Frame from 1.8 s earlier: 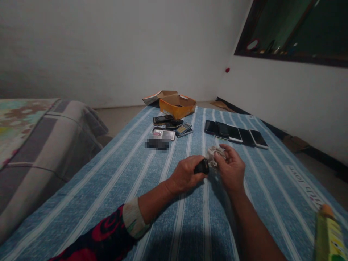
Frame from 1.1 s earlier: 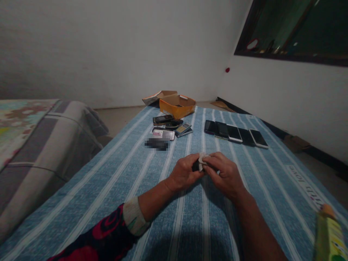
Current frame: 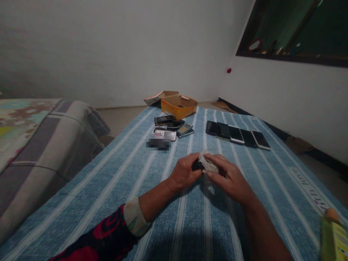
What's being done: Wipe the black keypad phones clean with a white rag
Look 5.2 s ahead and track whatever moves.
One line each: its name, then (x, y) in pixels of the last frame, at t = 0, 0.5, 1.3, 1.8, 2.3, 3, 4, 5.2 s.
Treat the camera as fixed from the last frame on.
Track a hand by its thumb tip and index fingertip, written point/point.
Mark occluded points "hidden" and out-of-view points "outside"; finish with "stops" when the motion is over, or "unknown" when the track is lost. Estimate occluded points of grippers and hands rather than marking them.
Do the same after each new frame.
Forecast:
black keypad phone: (197, 165) (200, 169) (205, 166) (204, 167) (199, 170) (205, 172) (200, 170) (201, 174)
white rag: (208, 164) (209, 164) (218, 158) (220, 158) (211, 164) (217, 160) (212, 164) (210, 169)
left hand: (205, 170)/(208, 157) (208, 173)/(208, 165) (207, 175)/(205, 167) (203, 174)/(200, 169) (201, 175)/(200, 169) (202, 179)/(203, 173) (198, 176)/(197, 170) (202, 181)/(201, 174)
right hand: (207, 173)/(201, 157) (208, 165)/(204, 162) (219, 154)/(217, 155) (222, 154)/(220, 155) (206, 169)/(210, 163) (213, 158)/(216, 160) (210, 165)/(208, 161) (206, 165)/(205, 168)

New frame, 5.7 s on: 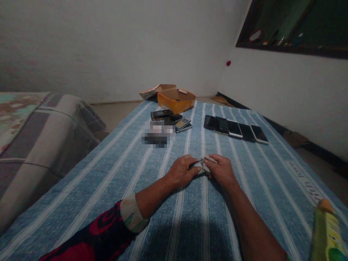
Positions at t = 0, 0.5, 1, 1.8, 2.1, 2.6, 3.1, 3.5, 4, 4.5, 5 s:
black keypad phone: (198, 167) (197, 167) (198, 167) (198, 167) (197, 168) (197, 169) (197, 169) (197, 169) (196, 170) (191, 164) (193, 168)
white rag: (207, 164) (207, 164) (207, 164) (208, 164) (208, 164) (208, 164) (208, 164) (208, 164) (209, 163) (203, 171) (202, 179)
left hand: (199, 169)/(199, 171) (197, 169)/(200, 169) (198, 170)/(199, 169) (196, 170)/(200, 169) (196, 170)/(200, 169) (196, 170)/(200, 169) (197, 170)/(200, 169) (196, 170)/(199, 170) (197, 170)/(200, 168) (192, 157)/(192, 155) (194, 159)/(191, 160)
right hand: (202, 159)/(203, 163) (202, 160)/(203, 163) (202, 159)/(202, 161) (202, 158)/(204, 161) (203, 159)/(204, 161) (202, 158)/(203, 161) (203, 158)/(203, 161) (202, 158)/(203, 161) (203, 158)/(203, 160) (201, 155)/(200, 168) (196, 162)/(198, 168)

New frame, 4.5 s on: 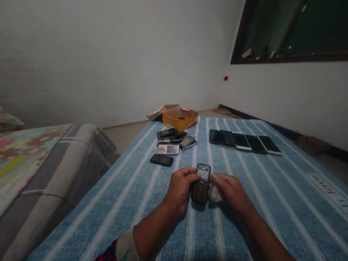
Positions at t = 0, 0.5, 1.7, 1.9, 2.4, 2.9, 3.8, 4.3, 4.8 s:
black keypad phone: (201, 185) (204, 189) (204, 189) (203, 187) (200, 178) (202, 182) (211, 187) (207, 183) (201, 188)
white rag: (215, 193) (215, 202) (215, 201) (213, 201) (211, 206) (215, 174) (215, 178) (225, 175) (207, 179)
left hand: (202, 176)/(201, 174) (203, 179)/(201, 180) (204, 179)/(203, 181) (205, 178)/(205, 178) (210, 185)/(209, 183) (212, 190)/(209, 181) (216, 196)/(217, 183) (214, 190)/(211, 182) (210, 191)/(211, 181)
right hand: (210, 174)/(211, 188) (206, 182)/(209, 189) (206, 182)/(211, 190) (205, 180)/(204, 187) (204, 190)/(208, 197) (221, 182)/(215, 167) (214, 174)/(209, 177) (226, 168)/(224, 164) (209, 185)/(204, 180)

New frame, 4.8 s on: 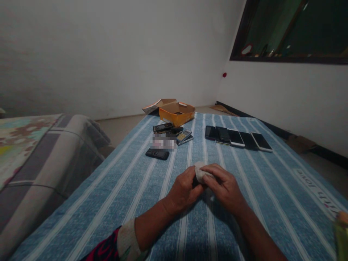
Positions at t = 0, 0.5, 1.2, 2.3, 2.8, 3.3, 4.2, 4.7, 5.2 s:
black keypad phone: (195, 181) (193, 185) (186, 170) (188, 170) (189, 169) (187, 173) (189, 172) (186, 172) (189, 170)
white rag: (201, 173) (197, 178) (200, 162) (193, 161) (196, 169) (191, 165) (191, 163) (190, 165) (199, 162)
left hand: (204, 184)/(204, 175) (201, 189)/(200, 183) (193, 176)/(190, 161) (189, 174)/(195, 161) (190, 175)/(194, 166) (190, 176)/(195, 167) (190, 177)/(196, 166) (189, 176)/(192, 169) (193, 177)/(194, 167)
right hand: (203, 178)/(198, 174) (201, 179)/(196, 180) (201, 154)/(200, 153) (199, 169)/(191, 158) (201, 178)/(190, 170) (195, 173)/(188, 164) (195, 164)/(191, 167) (193, 165)/(191, 170) (202, 157)/(197, 152)

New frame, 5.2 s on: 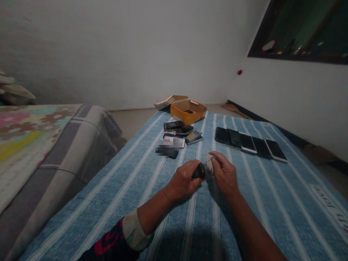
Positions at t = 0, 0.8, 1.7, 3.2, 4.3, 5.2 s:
white rag: (210, 165) (204, 166) (208, 167) (205, 167) (205, 162) (202, 163)
right hand: (213, 160)/(208, 155) (206, 173)/(196, 160) (207, 172)/(204, 174) (206, 169)/(202, 171) (207, 163)/(201, 163) (204, 164)/(199, 165)

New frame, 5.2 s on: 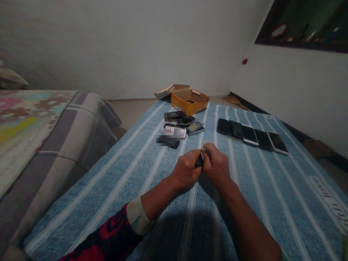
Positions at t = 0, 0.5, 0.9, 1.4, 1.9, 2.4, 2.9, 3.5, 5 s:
black keypad phone: (199, 161) (202, 162) (200, 164) (201, 163) (201, 163) (202, 163) (199, 164) (205, 170) (206, 171)
white rag: (203, 152) (217, 151) (208, 160) (212, 168) (210, 172) (209, 172) (216, 166) (218, 165) (218, 161)
left hand: (200, 167)/(204, 161) (203, 169)/(204, 161) (201, 169)/(205, 162) (202, 168)/(206, 161) (202, 168)/(205, 163) (203, 169)/(206, 164) (203, 170)/(204, 164) (208, 176)/(210, 166) (209, 176)/(209, 169)
right hand: (206, 153)/(201, 154) (215, 144)/(216, 147) (205, 156)/(206, 159) (209, 162)/(211, 164) (209, 167)/(210, 169) (208, 166)/(208, 167) (213, 158)/(214, 161) (219, 163)/(219, 159) (225, 160)/(221, 152)

